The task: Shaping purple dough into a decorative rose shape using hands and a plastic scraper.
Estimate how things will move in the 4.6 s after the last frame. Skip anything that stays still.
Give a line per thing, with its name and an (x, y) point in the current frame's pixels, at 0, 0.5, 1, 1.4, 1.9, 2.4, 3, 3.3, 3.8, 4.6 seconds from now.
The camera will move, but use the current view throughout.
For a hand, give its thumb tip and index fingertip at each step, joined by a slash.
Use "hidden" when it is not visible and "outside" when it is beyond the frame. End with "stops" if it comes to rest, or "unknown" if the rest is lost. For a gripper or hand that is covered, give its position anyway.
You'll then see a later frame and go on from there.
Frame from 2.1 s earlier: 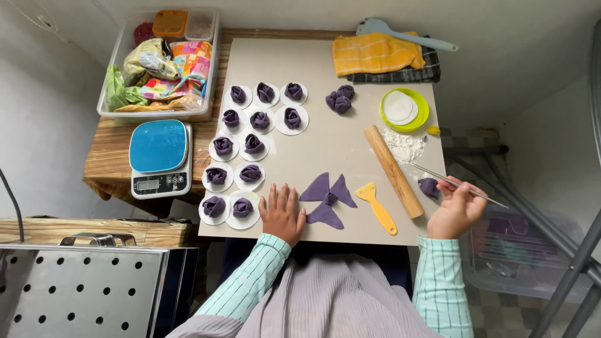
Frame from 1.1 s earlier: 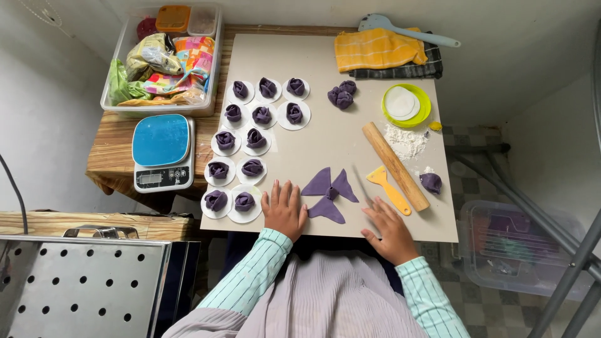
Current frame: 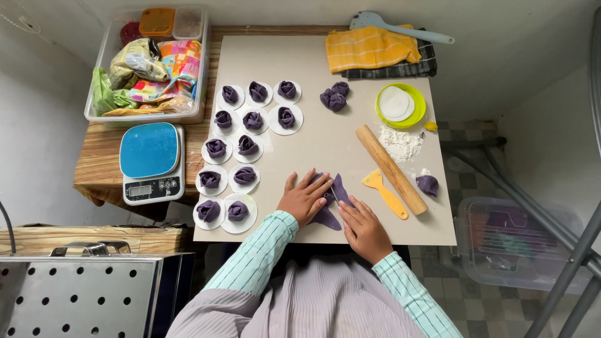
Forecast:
thin metal rod: (339, 203) (341, 206) (343, 207) (345, 206) (347, 207) (348, 205) (351, 205) (352, 206) stops
left hand: (325, 200)/(332, 182) (326, 198)/(334, 181) (329, 190)/(338, 179) (332, 190)/(343, 178) (330, 195)/(336, 184) (329, 192)/(341, 182) (333, 188)/(345, 180) (334, 187)/(346, 180) (338, 186)/(348, 180) (339, 184)/(352, 176)
right hand: (345, 222)/(336, 208) (350, 222)/(342, 212) (349, 220)/(348, 222) (353, 220)/(350, 221) (353, 221)/(348, 216) (356, 219)/(352, 216) (359, 218)/(354, 214) (359, 219)/(354, 214) (361, 217)/(356, 216) (363, 215)/(361, 214)

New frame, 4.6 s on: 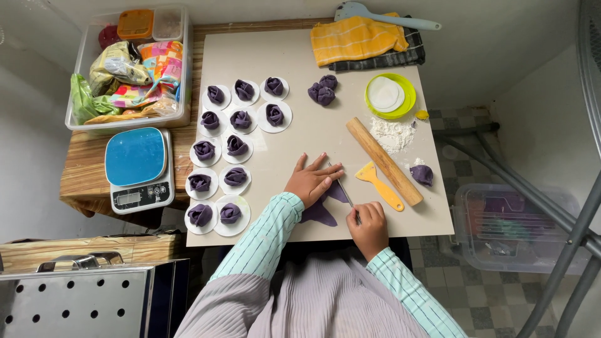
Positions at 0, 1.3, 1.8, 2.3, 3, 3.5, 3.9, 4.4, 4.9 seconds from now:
thin metal rod: (349, 201) (335, 206) (338, 203) (340, 200) (342, 200) (344, 199) (347, 198) (349, 199) (356, 184)
left hand: (331, 179)/(343, 171) (317, 197)/(323, 180) (316, 189)/(327, 174) (323, 183)/(333, 172) (324, 188)/(334, 175) (325, 183)/(337, 173) (330, 182)/(339, 172) (336, 178)/(343, 170) (299, 161)/(317, 141)
right hand: (357, 210)/(355, 209) (339, 217)/(336, 213) (345, 216)/(341, 210) (349, 214)/(346, 210) (351, 212)/(347, 210) (354, 211)/(350, 209) (354, 211)/(351, 208) (358, 209)/(355, 208) (368, 206)/(365, 208)

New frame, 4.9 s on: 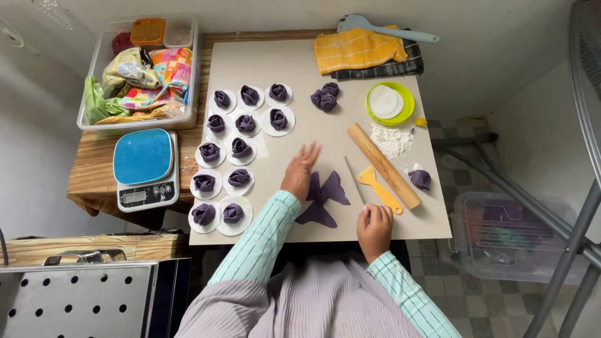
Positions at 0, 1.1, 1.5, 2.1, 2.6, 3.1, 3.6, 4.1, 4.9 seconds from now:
thin metal rod: (357, 187) (334, 198) (333, 196) (340, 195) (342, 190) (344, 186) (344, 186) (347, 183) (348, 181)
left hand: (302, 163)/(320, 144) (311, 212)/(301, 187) (310, 209)/(297, 187) (321, 209)/(318, 185) (326, 201)/(321, 175) (322, 204)/(321, 182) (325, 196)/(325, 177) (326, 189)/(327, 172) (328, 184)/(329, 166)
right hand: (368, 208)/(365, 210) (356, 209)/(355, 211) (361, 206)/(348, 202) (359, 200)/(346, 199) (358, 195)/(348, 190) (361, 193)/(350, 187) (358, 193)/(347, 188) (364, 193)/(351, 181) (366, 195)/(351, 180)

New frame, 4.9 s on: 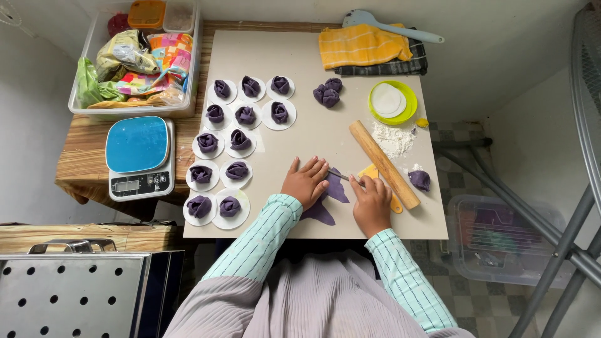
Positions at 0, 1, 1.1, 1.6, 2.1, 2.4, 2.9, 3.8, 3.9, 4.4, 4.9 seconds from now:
thin metal rod: (348, 179) (350, 181) (351, 182) (343, 188) (347, 184) (347, 181) (351, 178) (344, 186) (342, 187) (319, 187) (316, 188)
left hand: (328, 182)/(329, 164) (329, 174)/(334, 156) (328, 176)/(333, 157) (318, 189)/(323, 171) (324, 178)/(331, 162) (327, 178)/(331, 165) (326, 177)/(334, 162) (317, 193)/(321, 172) (315, 199)/(316, 177) (314, 224)/(300, 198) (330, 227)/(310, 201)
right hand: (366, 194)/(351, 179) (366, 191)/(356, 180) (365, 191)/(357, 182) (361, 196)/(347, 192) (357, 194)/(349, 188) (358, 192)/(351, 186) (365, 190)/(356, 179) (364, 190)/(357, 189) (362, 189)/(355, 189) (337, 179)/(325, 181) (335, 185)/(323, 184)

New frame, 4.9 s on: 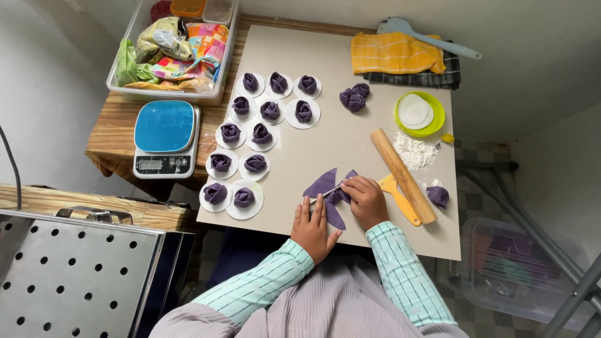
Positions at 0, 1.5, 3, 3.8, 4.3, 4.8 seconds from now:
left hand: (342, 232)/(325, 203) (351, 235)/(320, 192) (351, 229)/(324, 192) (339, 225)/(324, 190) (324, 225)/(322, 192) (325, 225)/(321, 191)

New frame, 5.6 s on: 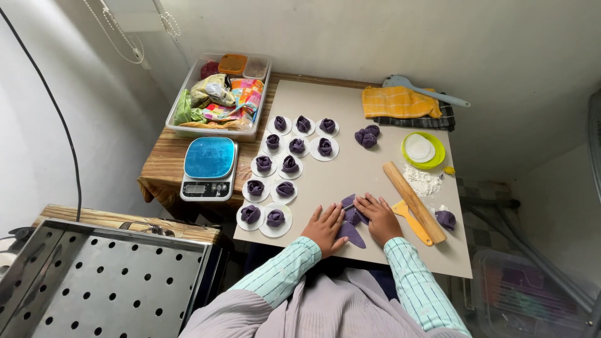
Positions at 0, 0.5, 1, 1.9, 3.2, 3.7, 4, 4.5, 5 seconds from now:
left hand: (348, 240)/(344, 211) (348, 237)/(344, 209) (347, 235)/(345, 210) (346, 235)/(344, 217) (366, 238)/(342, 213) (368, 235)/(341, 212) stops
right hand: (373, 215)/(353, 203) (374, 214)/(353, 202) (374, 214)/(354, 200) (376, 212)/(359, 201) (364, 208)/(356, 198) (363, 204)/(354, 197) (361, 202)/(353, 195) stops

